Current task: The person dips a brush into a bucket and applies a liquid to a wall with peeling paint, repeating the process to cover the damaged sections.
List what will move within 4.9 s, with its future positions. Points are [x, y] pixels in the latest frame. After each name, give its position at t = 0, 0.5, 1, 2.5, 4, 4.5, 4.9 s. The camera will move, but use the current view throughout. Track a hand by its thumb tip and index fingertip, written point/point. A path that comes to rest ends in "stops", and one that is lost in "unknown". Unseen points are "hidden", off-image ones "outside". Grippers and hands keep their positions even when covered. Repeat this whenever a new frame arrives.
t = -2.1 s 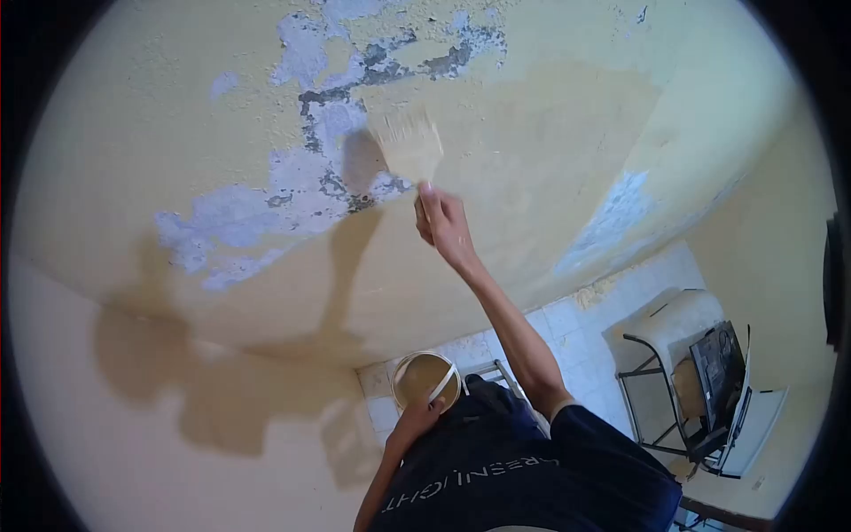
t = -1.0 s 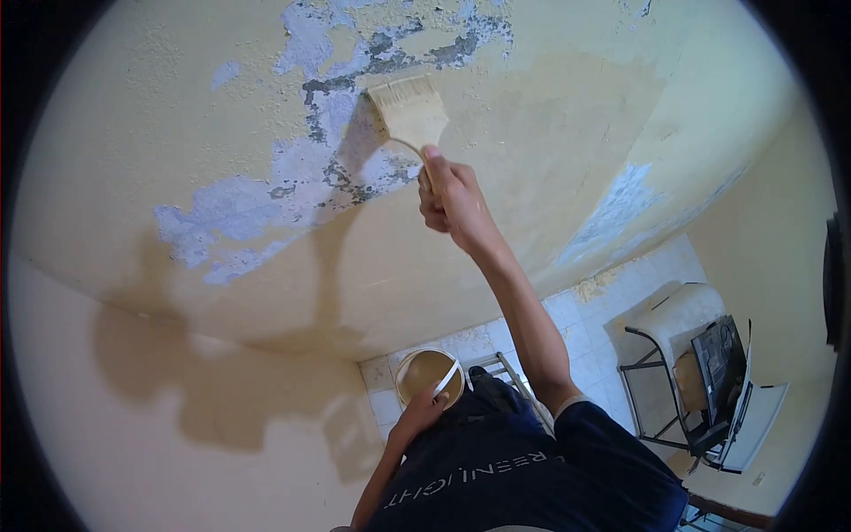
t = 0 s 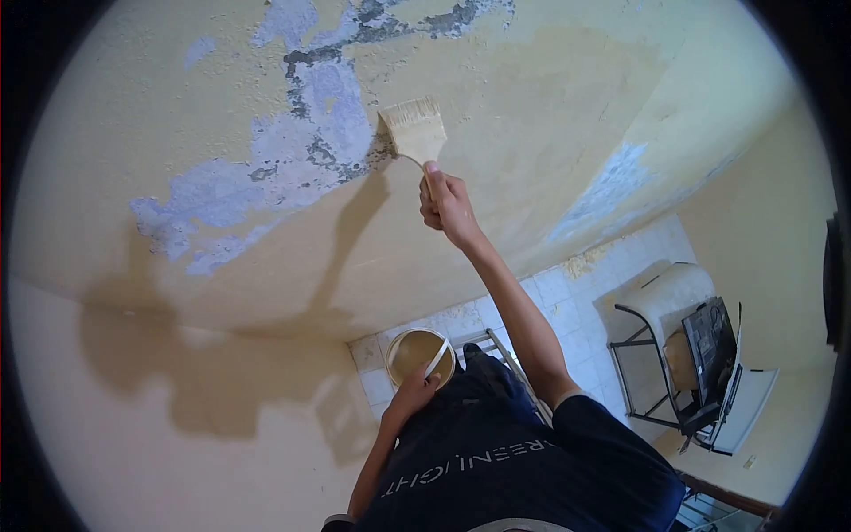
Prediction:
wide paint brush: [419, 137] [419, 146] [416, 162] [427, 187] [424, 163] [465, 244] [488, 276]
left hand: [439, 376]/[431, 360] [438, 379]/[433, 366] [438, 374]/[430, 361] [444, 373]/[438, 358] [450, 366]/[440, 374] [449, 371]/[442, 376] [457, 367]/[449, 375]
right hand: [435, 162]/[438, 200] [433, 174]/[435, 206] [437, 194]/[429, 211] [438, 208]/[440, 219] [431, 194]/[435, 204] [482, 265]/[484, 267] [501, 303]/[506, 299]

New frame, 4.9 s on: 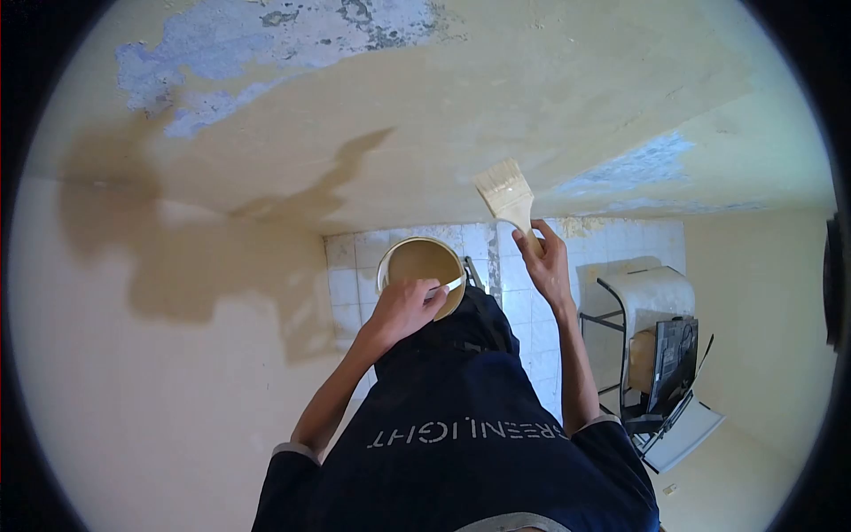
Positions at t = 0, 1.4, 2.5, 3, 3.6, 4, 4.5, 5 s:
wide paint brush: [509, 198] [439, 283] [439, 284] [439, 284] [444, 280] [448, 280] [448, 281] [447, 137]
small white paint bucket: [420, 277] [434, 286] stops
left hand: [446, 289]/[433, 295] [471, 336]/[459, 323] [472, 336]/[462, 320] [471, 335]/[461, 319] [467, 335]/[449, 327] [464, 334]/[448, 323] [454, 332]/[439, 316] [453, 334]/[441, 319]
right hand: [516, 233]/[521, 230] [446, 284]/[443, 276] [444, 281]/[447, 281] [444, 281]/[447, 280] [465, 290]/[466, 281] [476, 296]/[473, 297] [471, 292]/[483, 300] [465, 181]/[464, 193]

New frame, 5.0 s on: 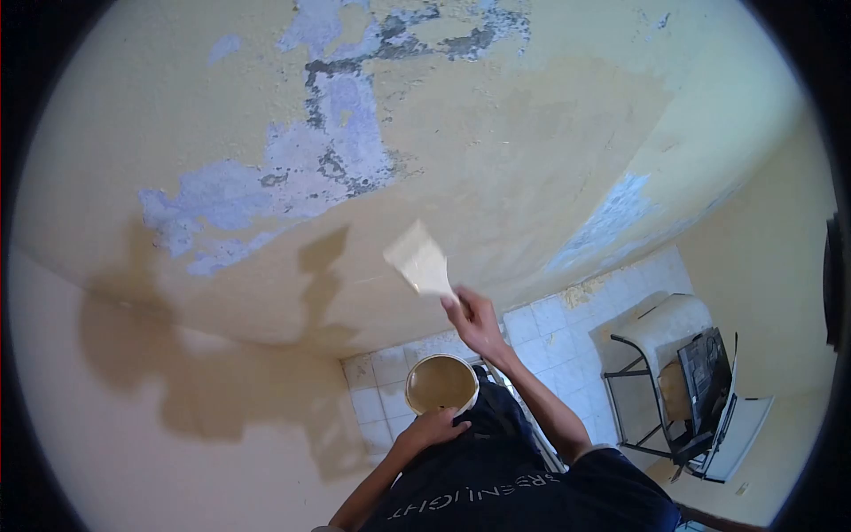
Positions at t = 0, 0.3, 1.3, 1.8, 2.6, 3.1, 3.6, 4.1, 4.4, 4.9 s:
wide paint brush: [423, 265] [416, 122] [410, 108] [416, 134] [420, 145] [443, 110] [455, 106] [452, 105] [442, 113] [446, 113]
right hand: [445, 298]/[448, 306] [421, 172]/[428, 178] [417, 152]/[420, 157] [428, 171]/[430, 177] [431, 180]/[438, 189] [450, 158]/[459, 164] [457, 157]/[464, 158] [455, 152]/[462, 159] [450, 160]/[456, 166] [452, 159]/[459, 169]

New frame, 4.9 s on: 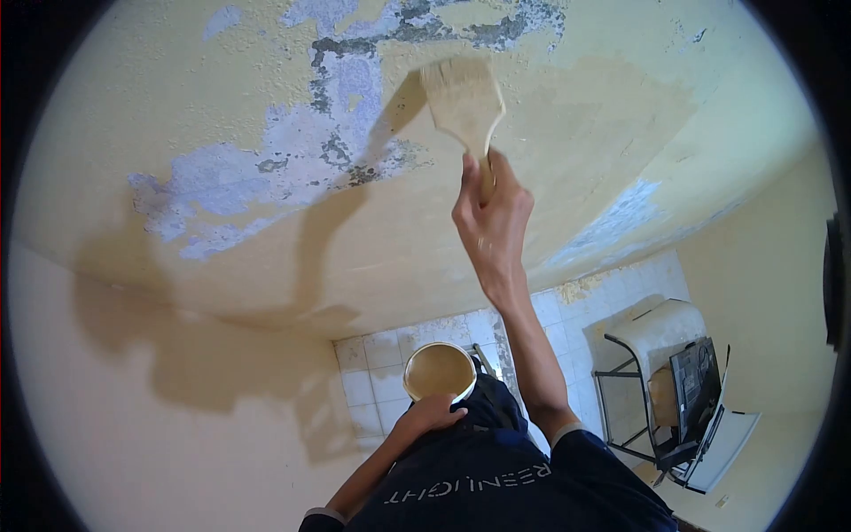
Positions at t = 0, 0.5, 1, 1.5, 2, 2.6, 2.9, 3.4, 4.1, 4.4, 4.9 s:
wide paint brush: [467, 106] [426, 88] [419, 92] [433, 146] [421, 188] [421, 215] [421, 164] [437, 312] [442, 377] stops
right hand: [470, 158]/[476, 170] [433, 137]/[437, 143] [428, 143]/[430, 150] [440, 216]/[454, 168] [429, 245]/[425, 196] [425, 263]/[427, 223] [439, 204]/[412, 223] [462, 329]/[461, 339] [454, 379]/[447, 373] stops

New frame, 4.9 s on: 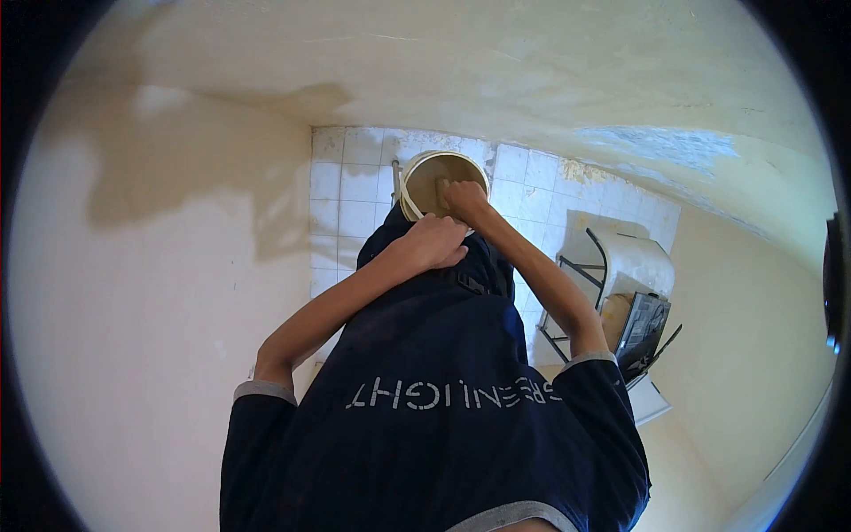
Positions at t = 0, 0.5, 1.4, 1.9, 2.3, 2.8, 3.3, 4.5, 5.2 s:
wide paint brush: [443, 194] [455, 190] [453, 194] [575, 1] outside outside outside outside outside
right hand: [449, 199]/[451, 191] [484, 208]/[486, 202] [487, 214]/[481, 214] [556, 52]/[566, 50] outside [518, 28]/[528, 23] [549, 6]/outside outside/[537, 5] outside

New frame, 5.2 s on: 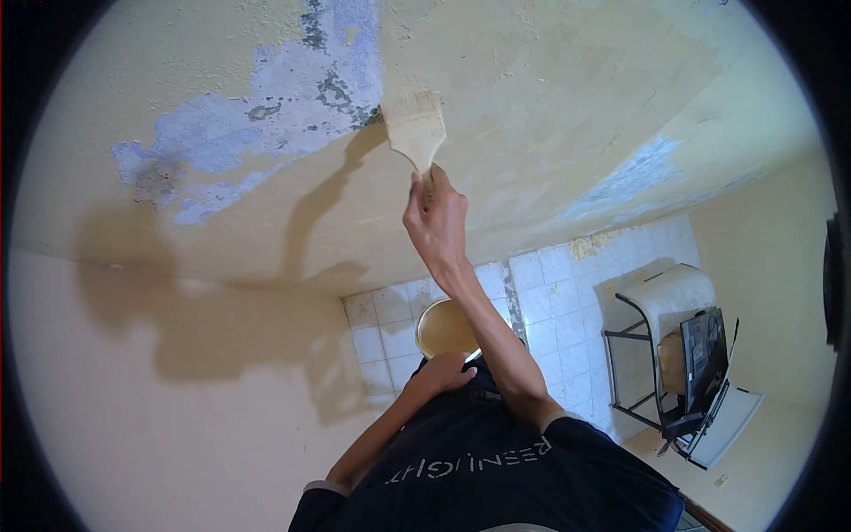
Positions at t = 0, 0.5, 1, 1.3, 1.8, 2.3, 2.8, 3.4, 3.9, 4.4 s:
wide paint brush: [416, 133] [424, 132] [418, 129] [449, 149] [461, 126] [471, 123] [456, 130] [461, 139] [454, 111] [442, 111]
right hand: [419, 177]/[422, 181] [425, 178]/[429, 178] [421, 176]/[425, 181] [452, 191]/[450, 193] [459, 168]/[461, 167] [477, 161]/[477, 162] [463, 170]/[465, 165] [465, 180]/[470, 177] [464, 173]/[479, 130] [443, 180]/[454, 125]

